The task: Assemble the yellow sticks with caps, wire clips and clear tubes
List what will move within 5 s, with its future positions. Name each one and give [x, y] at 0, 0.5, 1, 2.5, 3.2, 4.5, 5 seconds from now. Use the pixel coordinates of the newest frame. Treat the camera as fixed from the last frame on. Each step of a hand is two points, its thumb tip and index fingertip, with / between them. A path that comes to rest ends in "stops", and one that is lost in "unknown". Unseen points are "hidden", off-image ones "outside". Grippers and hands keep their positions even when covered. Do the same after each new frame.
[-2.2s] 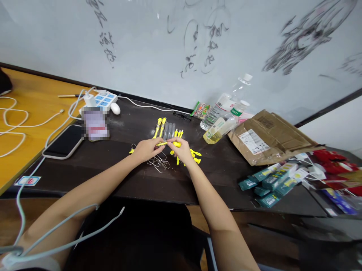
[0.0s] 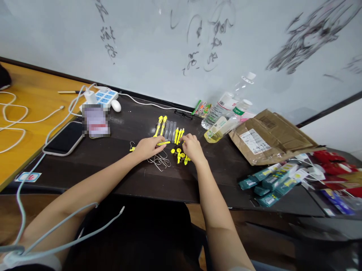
clear plastic tube: [163, 143] [163, 144] [162, 144] [174, 137] [186, 133] [203, 134] [176, 128]
short yellow stick: [163, 143] [164, 143] [163, 144] [171, 137] [178, 135] [165, 130] [164, 126]
short yellow stick: hidden hidden hidden [159, 139] [163, 140] [156, 136] [157, 132]
left hand: [200, 141]/[199, 138] [200, 141]/[199, 138] [200, 142]/[199, 138] [196, 140]/[197, 136] [198, 140]/[198, 140] [195, 134]/[195, 136] [195, 132]/[194, 133]
right hand: [220, 139]/[215, 137] [218, 139]/[218, 138] [213, 139]/[218, 143] [220, 128]/[222, 129] [208, 131]/[204, 133] [237, 122]/[233, 125] [213, 129]/[217, 124]

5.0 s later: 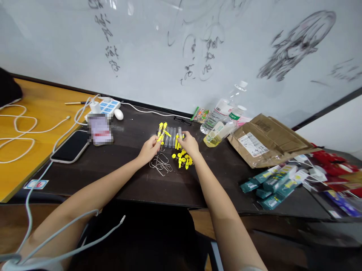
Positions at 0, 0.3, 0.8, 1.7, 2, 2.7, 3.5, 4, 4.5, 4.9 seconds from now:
short yellow stick: [167, 133] [161, 140] [161, 141] [165, 143] [164, 148] [168, 147] [170, 146] stops
short yellow stick: [160, 139] hidden hidden hidden hidden hidden [161, 148] hidden hidden hidden
short yellow stick: hidden hidden hidden [185, 142] [186, 144] [192, 143] stops
left hand: [196, 137]/[196, 139] [195, 137]/[195, 138] [196, 136]/[196, 137] [199, 139]/[198, 142] [199, 138]/[194, 145] [197, 139]/[199, 143] [200, 143]/[200, 143] stops
right hand: [214, 134]/[217, 129] [209, 132]/[211, 128] [209, 132]/[211, 128] [223, 135]/[219, 133] [221, 134]/[218, 133] [204, 141]/[202, 142] [205, 141]/[204, 141] [205, 142]/[206, 141] [204, 143]/[206, 141] [201, 145]/[203, 140]

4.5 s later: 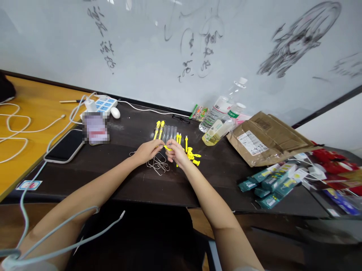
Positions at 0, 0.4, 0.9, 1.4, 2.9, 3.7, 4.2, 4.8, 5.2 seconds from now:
short yellow stick: [168, 148] [168, 147] [170, 144] [175, 147] [180, 138] stops
short yellow stick: hidden hidden hidden [155, 138] [156, 138] [150, 150] [152, 145] [158, 137] [160, 141]
bent wire clip: hidden hidden hidden hidden hidden hidden [152, 159] [169, 145] hidden
round yellow end cap: hidden hidden hidden [144, 161] [145, 160] [146, 159] [155, 155] [167, 137] [163, 141]
left hand: [197, 142]/[199, 141] [196, 142]/[198, 139] [196, 142]/[197, 141] [193, 136]/[194, 134] [194, 136]/[194, 135] [191, 131]/[190, 130] [186, 126]/[183, 127] [188, 129]/[184, 130] [198, 140]/[199, 135]
right hand: [202, 142]/[204, 140] [198, 144]/[200, 138] [200, 139]/[200, 139] [208, 141]/[206, 142] [212, 142]/[213, 144] [218, 144]/[221, 145] [190, 152]/[191, 151] [202, 137]/[203, 140] [199, 140]/[200, 145]

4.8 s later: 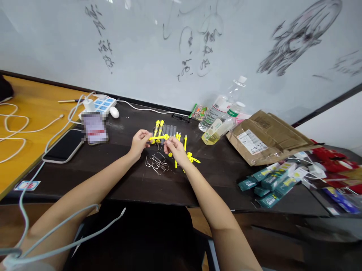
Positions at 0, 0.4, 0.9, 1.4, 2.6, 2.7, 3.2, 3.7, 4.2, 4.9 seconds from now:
short yellow stick: [156, 138] [159, 141] [159, 143] [160, 146] [160, 145] [160, 144] [159, 148] stops
round yellow end cap: [166, 137] [161, 141] [161, 142] [163, 146] hidden hidden hidden hidden hidden hidden
left hand: [187, 129]/[183, 130] [197, 140]/[198, 135] [195, 140]/[196, 144] [198, 144]/[195, 148] [196, 141]/[201, 138] [195, 141]/[201, 137] [197, 144]/[200, 134] [197, 144]/[200, 136] stops
right hand: [201, 137]/[202, 140] [198, 140]/[199, 144] [202, 135]/[203, 141] [200, 139]/[201, 143] [198, 139]/[198, 142] [197, 140]/[198, 143] [198, 143]/[201, 146] stops

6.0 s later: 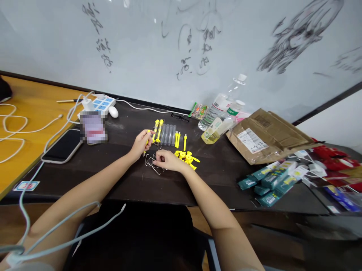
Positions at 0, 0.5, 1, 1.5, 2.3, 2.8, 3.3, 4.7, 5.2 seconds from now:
short yellow stick: [148, 138] [154, 141] [160, 146] [157, 144] [148, 146] [151, 145] [165, 141] [182, 140] hidden
round yellow end cap: hidden [152, 148] [163, 146] [174, 138] [170, 152] [170, 154] stops
left hand: [187, 128]/[189, 129] [189, 131]/[193, 128] [196, 144]/[199, 128] [195, 141]/[198, 131] [185, 128]/[187, 132] [183, 126]/[186, 130] [194, 134]/[191, 135] [186, 139]/[186, 136] [185, 137]/[183, 132]
right hand: [188, 158]/[196, 158] [190, 147]/[193, 141] [190, 150]/[192, 146] [206, 134]/[211, 133] [202, 146]/[204, 145] [201, 146]/[204, 148] [199, 137]/[195, 135] [221, 136]/[219, 133] [214, 135]/[211, 133]

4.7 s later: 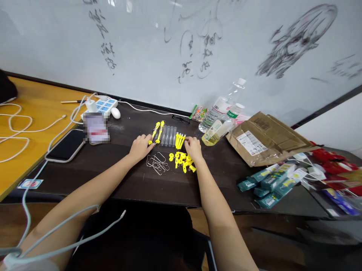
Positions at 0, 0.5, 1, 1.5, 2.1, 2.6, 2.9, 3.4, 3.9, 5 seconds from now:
assembled yellow stick in capped tube: [154, 133] [153, 134] [150, 131] [153, 131] [164, 124] [170, 137] [160, 142] [153, 147] stops
left hand: [188, 140]/[187, 138] [186, 138]/[184, 133] [181, 132]/[181, 128] [185, 133]/[189, 133] [186, 133]/[192, 134] [183, 137]/[185, 138] [187, 133]/[188, 132] [197, 146]/[200, 137] [198, 147]/[200, 139] [198, 147]/[200, 140]
right hand: [222, 137]/[219, 134] [215, 137]/[212, 135] [207, 139]/[204, 138] [204, 141]/[201, 140] [210, 133]/[207, 129] [223, 127]/[218, 125] [207, 134]/[205, 134] [205, 136]/[204, 141] [202, 138]/[205, 145] [203, 140]/[203, 140]

